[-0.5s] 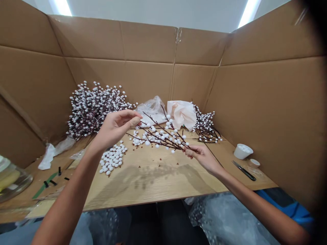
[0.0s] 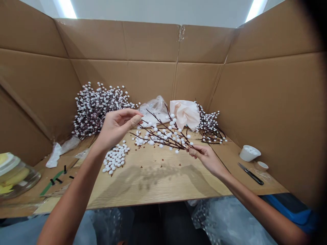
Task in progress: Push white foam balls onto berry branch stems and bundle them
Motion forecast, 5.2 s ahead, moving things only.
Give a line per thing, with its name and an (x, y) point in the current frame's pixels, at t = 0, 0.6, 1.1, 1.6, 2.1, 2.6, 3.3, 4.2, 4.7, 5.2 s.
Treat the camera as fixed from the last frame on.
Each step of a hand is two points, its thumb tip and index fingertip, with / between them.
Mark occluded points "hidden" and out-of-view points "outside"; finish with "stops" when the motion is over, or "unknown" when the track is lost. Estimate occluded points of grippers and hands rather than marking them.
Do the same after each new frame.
bunch of brown berry branches: (165, 133) (166, 134) (161, 134) (159, 124) (163, 120) (163, 130) (176, 137) hidden hidden (194, 103)
white foam ball: hidden (139, 117) (138, 110) (140, 91) (141, 82) (135, 97) (83, 74) (99, 115) (109, 128) hidden
left hand: (142, 118)/(143, 117) (140, 116)/(140, 115) (138, 110)/(139, 109) (145, 90)/(144, 90) (146, 80)/(143, 84) (139, 97)/(138, 100) (81, 71)/(87, 75) (91, 116)/(99, 116) (100, 131)/(109, 127) unknown
right hand: (188, 150)/(188, 154) (190, 149)/(188, 153) (186, 153)/(186, 159) (186, 149)/(180, 153) (181, 143)/(180, 150) (187, 153)/(186, 158) (196, 158)/(197, 165) unknown

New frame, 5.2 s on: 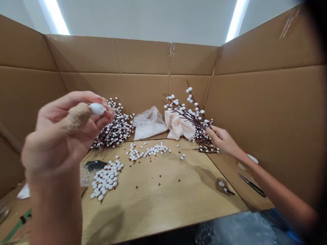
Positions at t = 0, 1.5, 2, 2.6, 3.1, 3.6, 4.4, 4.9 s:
bunch of brown berry branches: (190, 114) (146, 113) (145, 121) hidden hidden hidden hidden hidden
white foam ball: hidden hidden hidden hidden (141, 114) (142, 122) (146, 126) (149, 126)
right hand: (206, 129)/(206, 135) (156, 114)/(158, 114) (156, 122)/(157, 121) (154, 112)/(155, 111) (146, 113)/(143, 108) (149, 124)/(143, 122) (156, 131)/(150, 125) (159, 133)/(152, 125)

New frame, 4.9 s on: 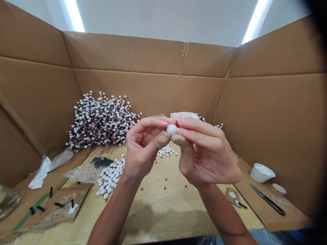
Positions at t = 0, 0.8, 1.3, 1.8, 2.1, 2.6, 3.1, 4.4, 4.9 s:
white foam ball: (172, 129) (178, 132) (181, 135) (180, 133) (182, 135) (181, 134) (179, 131) hidden hidden
left hand: (172, 139)/(165, 127) (176, 144)/(169, 129) (179, 147)/(173, 139) (179, 143)/(172, 136) (183, 143)/(174, 138) (178, 138)/(176, 127) (178, 135)/(177, 126) unknown
right hand: (181, 137)/(178, 129) (183, 142)/(185, 129) (193, 138)/(190, 137) (196, 141)/(195, 131) (195, 135)/(196, 133) (194, 133)/(190, 136) (193, 132)/(190, 136) (262, 151)/(264, 153) (264, 157)/(269, 163)

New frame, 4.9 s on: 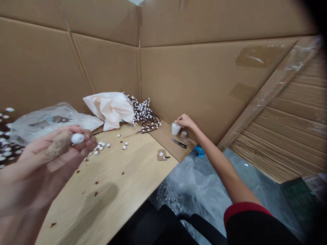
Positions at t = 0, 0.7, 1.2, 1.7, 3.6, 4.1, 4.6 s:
right hand: (174, 122)/(177, 125) (166, 131)/(168, 136) (136, 189)/(138, 194) (132, 195)/(134, 199) unknown

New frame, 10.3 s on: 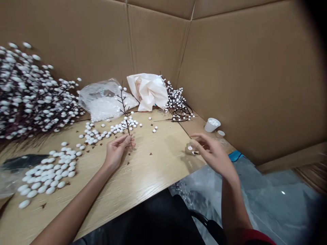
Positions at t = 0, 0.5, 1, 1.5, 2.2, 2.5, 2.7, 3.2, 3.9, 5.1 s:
single brown stem with a few white berries: (125, 112) (131, 111) (133, 112) (133, 114) (134, 113) (136, 113) (136, 112) (137, 112) stops
small black glue applicator stick: (196, 153) (197, 153) (199, 149) (199, 146) (141, 129) stops
left hand: (132, 138)/(132, 136) (135, 140)/(135, 136) (136, 140)/(135, 137) (136, 140)/(136, 137) (136, 142)/(137, 142) (138, 143)/(138, 143) stops
right hand: (191, 143)/(188, 140) (197, 155)/(197, 154) (200, 149)/(199, 153) (200, 147)/(200, 149) (148, 129)/(143, 128) (150, 129)/(144, 129) (151, 128)/(147, 127) (150, 129)/(147, 128) stops

